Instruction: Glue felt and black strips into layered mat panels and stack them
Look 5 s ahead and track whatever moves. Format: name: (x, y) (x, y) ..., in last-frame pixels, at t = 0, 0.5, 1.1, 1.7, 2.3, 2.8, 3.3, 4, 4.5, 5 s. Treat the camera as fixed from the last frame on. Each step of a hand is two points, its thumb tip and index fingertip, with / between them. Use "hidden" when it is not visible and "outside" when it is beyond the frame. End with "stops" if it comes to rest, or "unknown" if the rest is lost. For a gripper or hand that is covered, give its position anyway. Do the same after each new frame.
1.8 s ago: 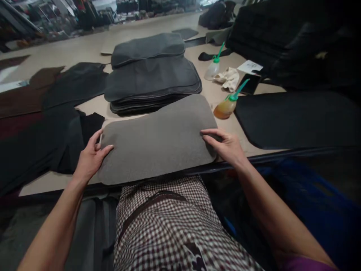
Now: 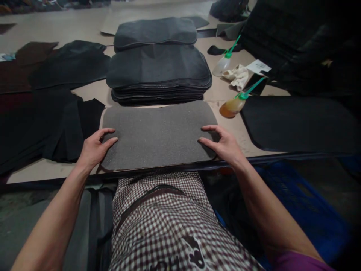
grey felt panel: (159, 136) (164, 135) (166, 134) (160, 139) stops
amber glue bottle with green nozzle: (232, 106) (232, 106) (232, 106) (232, 106) (232, 106) (232, 106) (232, 106) (232, 106) (231, 105) (190, 113)
left hand: (117, 139)/(114, 132) (118, 139)/(117, 131) (118, 141)/(116, 130) (139, 147)/(136, 130) (154, 137)/(156, 117) (176, 127)/(175, 113) (149, 132)/(147, 119) (149, 133)/(147, 120) (150, 132)/(149, 120) (153, 136)/(149, 123)
right hand: (201, 138)/(203, 129) (199, 140)/(202, 131) (199, 141)/(200, 128) (200, 142)/(197, 134) (233, 112)/(248, 103) (229, 119)/(241, 106) (160, 133)/(164, 124) (224, 149)/(222, 139) (233, 102)/(238, 97) (186, 117)/(188, 101)

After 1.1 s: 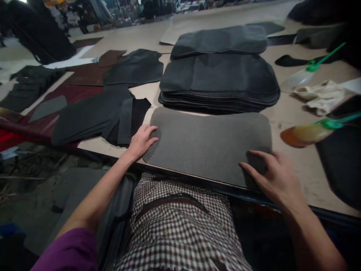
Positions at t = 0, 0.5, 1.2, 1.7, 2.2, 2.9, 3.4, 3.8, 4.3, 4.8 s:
grey felt panel: (206, 145) (198, 148) stops
amber glue bottle with green nozzle: (305, 135) (305, 135) (305, 135) (305, 135) (305, 135) (305, 135) (304, 131) (241, 129) (172, 137) (170, 142)
left hand: (157, 139)/(157, 128) (174, 150)/(174, 133) (192, 144)/(199, 126) (217, 140)/(218, 125) (186, 138)/(186, 124) (186, 138)/(185, 125) (186, 138)/(188, 126) (191, 143)/(189, 129) (188, 156)/(184, 139) (184, 157)/(187, 145)
right hand: (245, 163)/(250, 149) (246, 165)/(243, 154) (307, 142)/(339, 135) (298, 148)/(324, 136) (199, 142)/(205, 134) (284, 184)/(282, 171) (312, 128)/(322, 123) (240, 133)/(246, 117) (163, 141)/(168, 126) (158, 146)/(159, 133)

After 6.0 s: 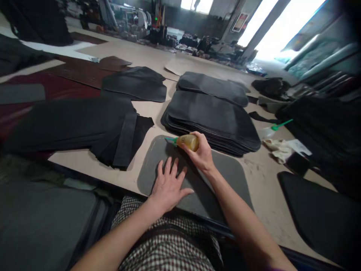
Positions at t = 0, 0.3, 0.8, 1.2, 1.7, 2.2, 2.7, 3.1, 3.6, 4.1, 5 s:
amber glue bottle with green nozzle: (188, 142) (202, 146) (247, 163) (283, 181) (261, 194) (174, 192) (231, 209) (302, 239) (320, 222) (306, 224) hidden
left hand: (194, 190)/(187, 167) (193, 189)/(187, 168) (189, 187)/(186, 168) (188, 186)/(185, 168) (173, 164)/(174, 157) (159, 169)/(163, 167) (160, 171)/(163, 164) (161, 169)/(161, 157) (176, 175)/(177, 164) (182, 182)/(181, 171) (184, 185)/(185, 177)
right hand: (182, 144)/(190, 135) (197, 148)/(204, 139) (242, 164)/(250, 156) (278, 180)/(290, 176) (265, 199)/(262, 183) (165, 197)/(171, 178) (231, 218)/(228, 196) (316, 252)/(300, 225) (333, 227)/(328, 214) (321, 227)/(315, 215) unknown

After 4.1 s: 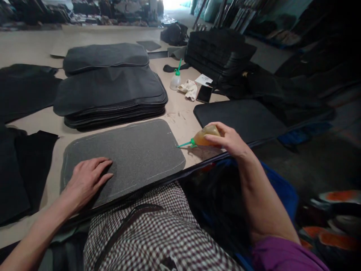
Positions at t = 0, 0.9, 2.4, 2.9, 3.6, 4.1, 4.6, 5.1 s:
amber glue bottle with green nozzle: (207, 136) hidden hidden hidden (192, 122) stops
black fabric strip: (10, 177) (10, 177) (10, 177) (10, 177) outside outside (8, 190) (123, 189)
left hand: (110, 174)/(112, 163) (111, 176)/(113, 167) (77, 196)/(77, 177) (11, 214)/(21, 198) outside outside unknown

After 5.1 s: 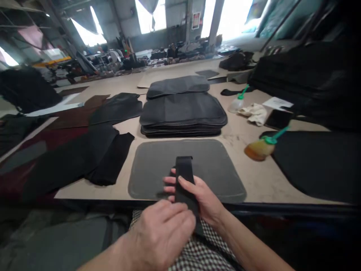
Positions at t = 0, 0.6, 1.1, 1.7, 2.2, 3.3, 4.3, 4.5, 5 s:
black fabric strip: (186, 192) (209, 214) (201, 176) (203, 171) stops
black fabric strip: hidden hidden hidden hidden hidden (98, 149) (114, 160) (171, 198) (183, 219)
left hand: (187, 232)/(198, 222) (194, 171)/(188, 176) (194, 142)/(192, 144) (196, 141)/(193, 141) (197, 141)/(197, 143) (174, 146)/(176, 141) (123, 184)/(132, 175) (168, 237)/(181, 239) (156, 179)/(159, 184)
right hand: (181, 174)/(172, 174) (199, 196)/(190, 195) (217, 192)/(213, 184) (218, 187)/(214, 183) (218, 190)/(219, 188) (221, 198)/(211, 193) (165, 183)/(155, 189) (164, 179)/(159, 183) (172, 178)/(165, 179)

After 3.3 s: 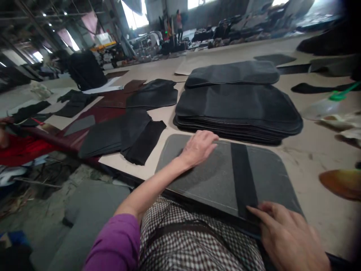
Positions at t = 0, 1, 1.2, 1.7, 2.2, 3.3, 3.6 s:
black fabric strip: (135, 131) (154, 147) (207, 202) (220, 228) (202, 190) (187, 162) (186, 164)
left hand: (214, 145)/(216, 140) (156, 171)/(166, 164) (196, 238)/(210, 246) (188, 176)/(189, 181) (199, 178)/(194, 184) (192, 136)/(189, 137) (191, 137)/(190, 136)
right hand: (265, 221)/(248, 210) (201, 184)/(185, 185) (198, 179)/(190, 180) (208, 180)/(197, 178) (196, 198)/(205, 169) (187, 180)/(188, 177) (187, 180)/(188, 177)

